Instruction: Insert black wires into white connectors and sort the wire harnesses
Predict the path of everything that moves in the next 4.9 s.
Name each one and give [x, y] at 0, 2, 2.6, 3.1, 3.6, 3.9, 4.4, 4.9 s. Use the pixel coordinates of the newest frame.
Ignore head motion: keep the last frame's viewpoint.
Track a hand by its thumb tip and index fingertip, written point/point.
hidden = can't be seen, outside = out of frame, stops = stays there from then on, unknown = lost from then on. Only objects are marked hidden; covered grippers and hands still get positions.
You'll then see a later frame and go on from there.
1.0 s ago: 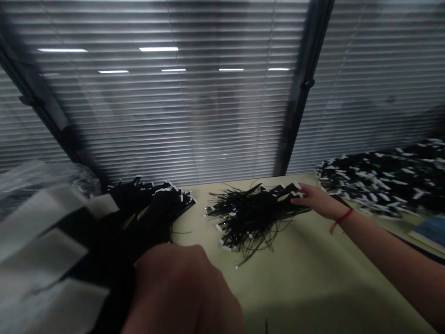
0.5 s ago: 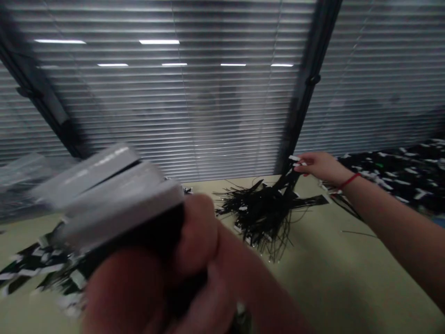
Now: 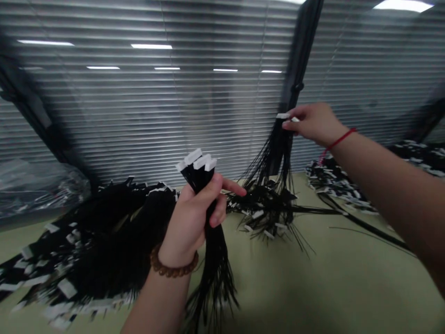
thick bundle of black wire harnesses with white connectors: [211, 223] hidden [244, 236] [162, 204] [244, 238] [255, 240] [219, 236] [194, 234]
black wire harness with white connector: [278, 153] hidden [279, 231] [280, 235] [282, 239] hidden hidden hidden

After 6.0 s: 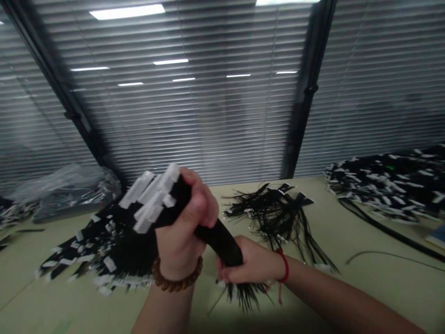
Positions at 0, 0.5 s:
thick bundle of black wire harnesses with white connectors: [207, 230] [189, 190]
left hand: [210, 193]/[197, 182] [207, 181]/[201, 191]
right hand: [222, 279]/[219, 268] [239, 242]/[222, 234]

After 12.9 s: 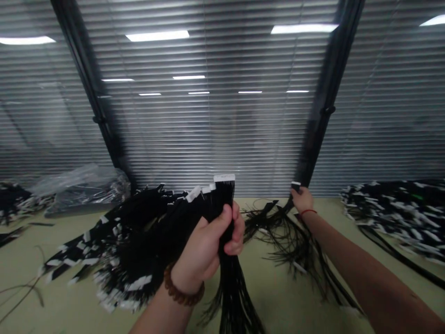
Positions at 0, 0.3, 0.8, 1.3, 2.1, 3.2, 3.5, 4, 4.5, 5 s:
bundle of black wire harnesses with white connectors: [226, 241] [229, 236] [217, 245] [211, 238] [224, 243] [174, 232] [169, 230] [163, 233] stops
black wire harness with white connector: [291, 204] [261, 204] hidden hidden hidden hidden hidden hidden hidden hidden
black wire harness with white connector: hidden hidden [286, 215] [284, 206] hidden hidden hidden hidden hidden hidden
black wire harness with white connector: hidden hidden hidden hidden [262, 221] [262, 221] [262, 221] [260, 220] [263, 250] [265, 278]
small bunch of black wire harnesses with white connectors: hidden hidden hidden hidden hidden [319, 240] [319, 240] [323, 237] [325, 236] [300, 243]
left hand: [235, 203]/[236, 220] [235, 203]/[241, 202] [229, 204]/[229, 222] [226, 201]/[227, 219] [198, 202]/[209, 200] unknown
right hand: [283, 186]/[286, 185] [244, 197]/[247, 191] [276, 188]/[279, 187] [276, 182]/[280, 181] [224, 292]/[217, 257] [292, 187]/[283, 182] [275, 188]/[267, 187] unknown

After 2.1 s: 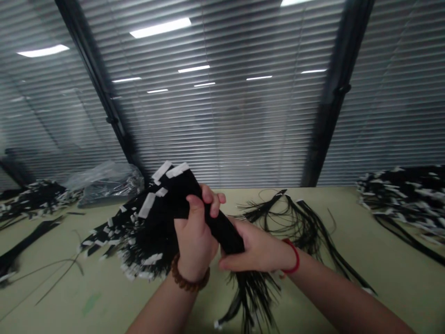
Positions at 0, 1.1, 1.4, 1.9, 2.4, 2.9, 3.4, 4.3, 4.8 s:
bundle of black wire harnesses with white connectors: [216, 223] [181, 218] [178, 218] [172, 220] [172, 220] [172, 220] [172, 220] hidden hidden
black wire harness with white connector: [263, 208] [263, 208] [263, 208] [263, 208] [266, 237] [269, 262] [256, 255] [238, 178] [224, 181]
small bunch of black wire harnesses with white connectors: hidden [317, 225] [317, 225] [327, 225] [333, 225] [305, 231] [315, 190] [350, 172] [364, 176]
right hand: [220, 266]/[215, 238] [289, 174]/[281, 170] [276, 177]/[269, 176] unknown

